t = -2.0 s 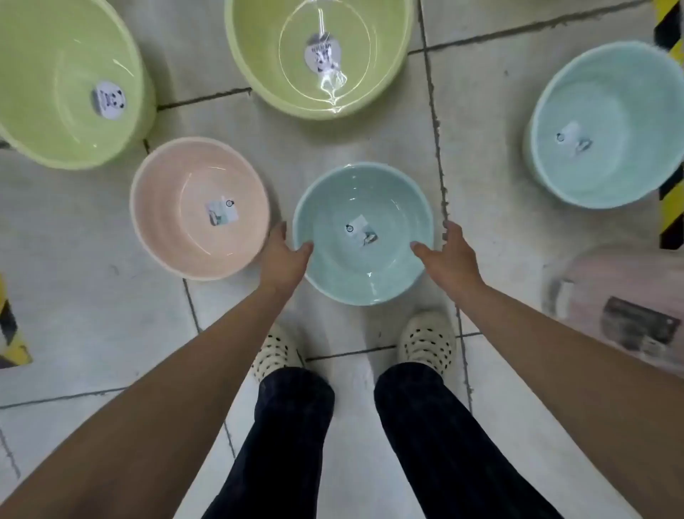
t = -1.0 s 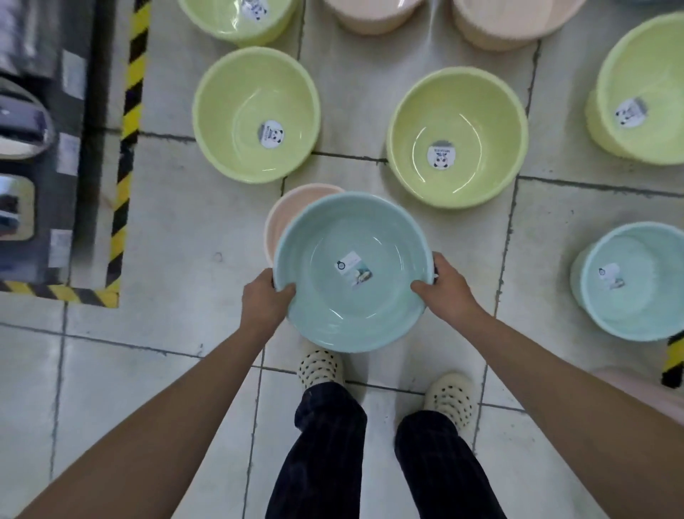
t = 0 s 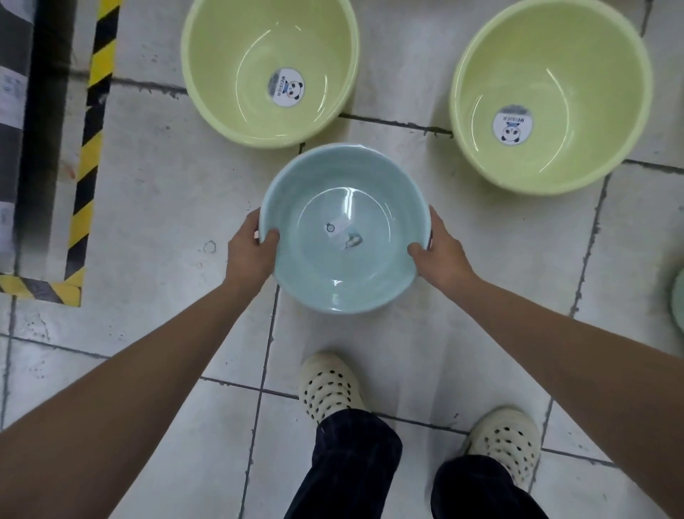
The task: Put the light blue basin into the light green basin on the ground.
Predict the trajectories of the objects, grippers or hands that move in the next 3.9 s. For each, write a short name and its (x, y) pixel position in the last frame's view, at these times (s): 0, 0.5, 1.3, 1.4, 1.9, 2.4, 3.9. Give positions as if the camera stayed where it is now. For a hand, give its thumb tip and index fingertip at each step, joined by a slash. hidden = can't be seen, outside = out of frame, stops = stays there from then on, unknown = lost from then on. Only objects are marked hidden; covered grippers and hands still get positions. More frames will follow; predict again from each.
light blue basin with picture label: (344, 228) (370, 249) outside outside outside outside outside
left hand: (272, 231)/(271, 210) (305, 253)/(301, 238) outside outside outside outside outside
right hand: (412, 245)/(424, 208) (432, 264)/(438, 247) outside outside outside outside outside

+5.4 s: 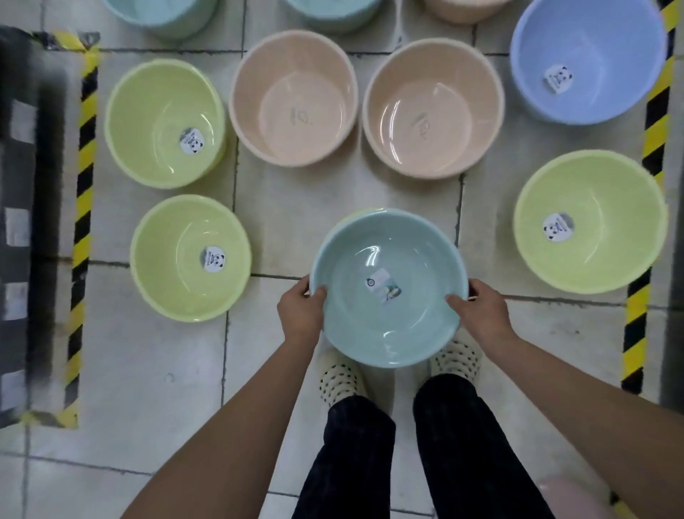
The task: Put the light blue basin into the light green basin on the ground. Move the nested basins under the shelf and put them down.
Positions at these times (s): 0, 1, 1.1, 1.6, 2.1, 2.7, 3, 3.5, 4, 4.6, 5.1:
light blue basin with picture label: (389, 288) (383, 274) (383, 274) (379, 272) (276, 252) (166, 261) (181, 262) (200, 262) (258, 238) (517, 212) outside
light green basin with panda sticker: (361, 213) (361, 213) (382, 269) (372, 269) (252, 260) (158, 274) (170, 273) (191, 271) (239, 242) (591, 192) outside
left hand: (322, 290)/(325, 278) (332, 280)/(321, 268) (334, 280)/(319, 263) (328, 281)/(320, 270) (219, 282)/(208, 269) (138, 308)/(127, 304) (151, 303)/(141, 297) (174, 300)/(159, 300) (216, 271)/(200, 267) (438, 214)/(411, 194) (636, 241)/(615, 214)
right hand: (450, 298)/(454, 288) (431, 281)/(444, 270) (431, 281)/(446, 264) (428, 271)/(440, 247) (329, 232)/(331, 202) (192, 232)/(192, 208) (218, 238)/(209, 214) (237, 245)/(231, 212) (309, 228)/(305, 199) (603, 229)/(628, 187) outside

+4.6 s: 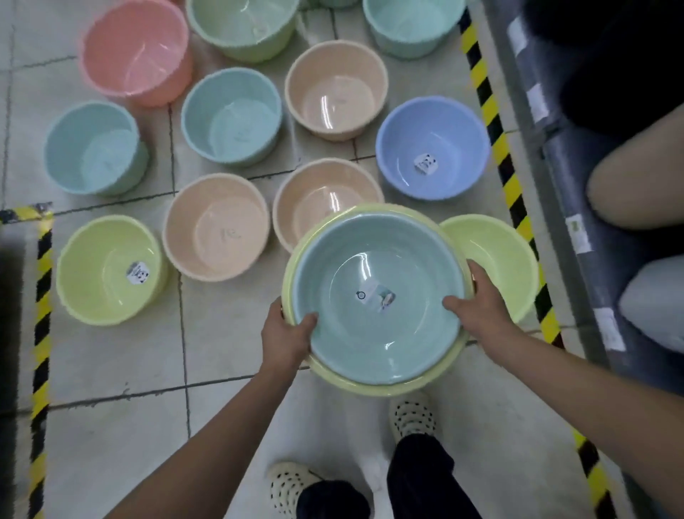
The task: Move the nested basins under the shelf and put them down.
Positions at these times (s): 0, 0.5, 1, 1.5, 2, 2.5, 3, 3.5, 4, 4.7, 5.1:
light blue basin with picture label: (378, 299) (540, 315) (520, 283) (489, 284) (479, 293) (491, 254) (513, 129) (485, 94) (455, 115) (437, 136) (433, 143)
light green basin with panda sticker: (378, 300) (531, 318) (513, 286) (485, 283) (474, 294) (485, 262) (505, 145) (480, 109) (452, 123) (434, 141) (431, 148)
left hand: (316, 315)/(297, 301) (473, 302)/(456, 282) (467, 270)/(459, 256) (440, 278)/(431, 267) (432, 280)/(420, 271) (429, 225)/(411, 232) (420, 109)/(392, 127) (410, 96)/(389, 111) (403, 113)/(393, 120) (393, 129)/(386, 132) (391, 139)/(386, 139)
right hand: (444, 299)/(456, 262) (606, 345)/(623, 317) (571, 312)/(589, 291) (531, 307)/(541, 294) (517, 315)/(533, 302) (552, 278)/(559, 271) (612, 141)/(616, 122) (561, 90)/(564, 77) (509, 121)/(514, 112) (480, 146)/(490, 138) (473, 154)/(483, 144)

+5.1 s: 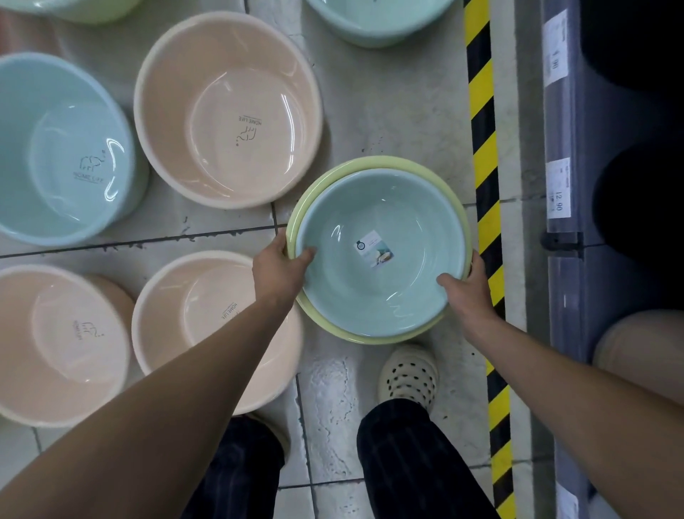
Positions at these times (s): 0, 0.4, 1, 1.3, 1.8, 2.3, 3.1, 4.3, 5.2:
light blue basin with picture label: (381, 251) (380, 251) (339, 286) (229, 345) (185, 382) (205, 358) (20, 431) outside outside
light green basin with panda sticker: (379, 249) (379, 249) (337, 285) (228, 347) (184, 381) (204, 356) (19, 432) outside outside
left hand: (311, 248)/(305, 239) (313, 252)/(305, 233) (234, 305)/(209, 278) (116, 383)/(87, 355) (103, 434)/(87, 414) (137, 401)/(128, 392) outside outside outside
right hand: (439, 277)/(460, 249) (435, 274)/(456, 252) (433, 297)/(452, 256) (324, 331)/(340, 288) (256, 355)/(264, 314) (268, 335)/(277, 299) (109, 383)/(115, 329) outside outside

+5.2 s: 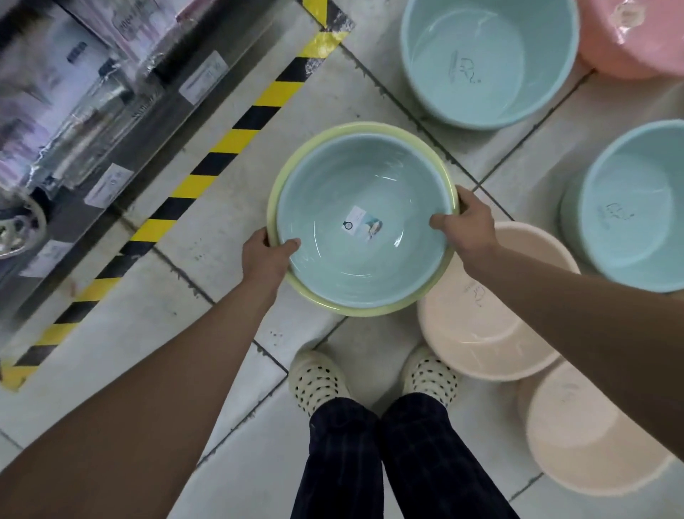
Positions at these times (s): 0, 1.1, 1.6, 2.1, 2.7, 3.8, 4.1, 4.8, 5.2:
light blue basin with picture label: (363, 219) (395, 208) (577, 287) (543, 322) (512, 309) outside outside (662, 477) (645, 468)
light green basin with panda sticker: (362, 219) (395, 207) (577, 284) (544, 320) (513, 308) outside outside (661, 476) (647, 467)
left hand: (297, 243)/(286, 235) (309, 209)/(296, 193) (495, 239)/(489, 210) (492, 279)/(478, 249) (459, 272)/(456, 245) outside outside outside (666, 410)/outside
right hand: (433, 225)/(433, 197) (478, 238)/(498, 195) (650, 353)/(673, 327) (590, 378)/(613, 359) (552, 360)/(572, 343) outside outside outside outside

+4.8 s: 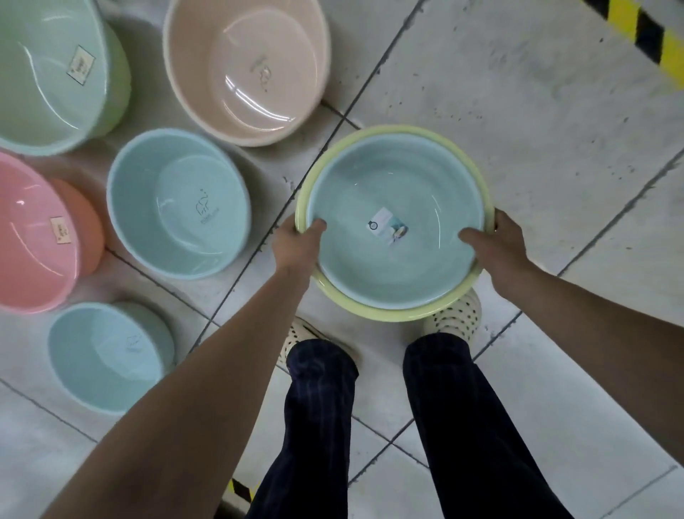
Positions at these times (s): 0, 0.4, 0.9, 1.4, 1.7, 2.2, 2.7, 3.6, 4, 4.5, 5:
light blue basin with picture label: (395, 220) (402, 211) (399, 212) (389, 221) (340, 183) (110, 2) outside (233, 23) (256, 37) (254, 40) (152, 77)
light green basin with panda sticker: (394, 223) (402, 208) (398, 212) (389, 223) (340, 186) (109, 11) outside (232, 24) (254, 36) (252, 40) (149, 75)
left hand: (321, 224)/(320, 217) (334, 215)/(330, 197) (336, 216)/(332, 201) (321, 224)/(317, 207) (246, 199)/(241, 182) outside outside (177, 77)/(176, 86) (209, 94)/(204, 99) (211, 103)/(206, 103) (125, 171)/(121, 171)
right hand: (461, 234)/(470, 219) (463, 225)/(480, 203) (457, 221)/(475, 196) (454, 230)/(471, 199) (434, 182)/(451, 133) outside outside outside outside outside outside

